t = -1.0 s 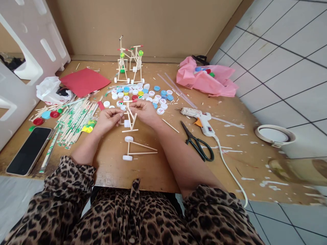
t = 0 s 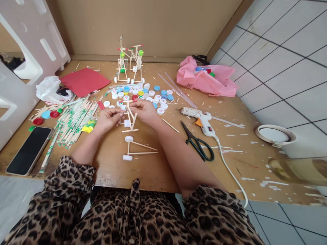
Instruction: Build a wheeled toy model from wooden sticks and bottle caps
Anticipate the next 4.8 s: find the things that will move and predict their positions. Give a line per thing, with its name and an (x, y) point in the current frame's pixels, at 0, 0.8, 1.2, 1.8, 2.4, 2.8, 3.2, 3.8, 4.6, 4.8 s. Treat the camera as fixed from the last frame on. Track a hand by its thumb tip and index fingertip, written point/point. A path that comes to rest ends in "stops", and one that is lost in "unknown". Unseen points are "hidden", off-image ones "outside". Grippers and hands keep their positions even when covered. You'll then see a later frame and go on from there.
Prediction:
left hand: (129, 114)/(124, 115) (122, 105)/(123, 116) (125, 108)/(123, 115) (125, 116)/(124, 114) (126, 116)/(124, 114) (127, 115)/(124, 114) (126, 108)/(122, 115) (127, 111)/(122, 116) stops

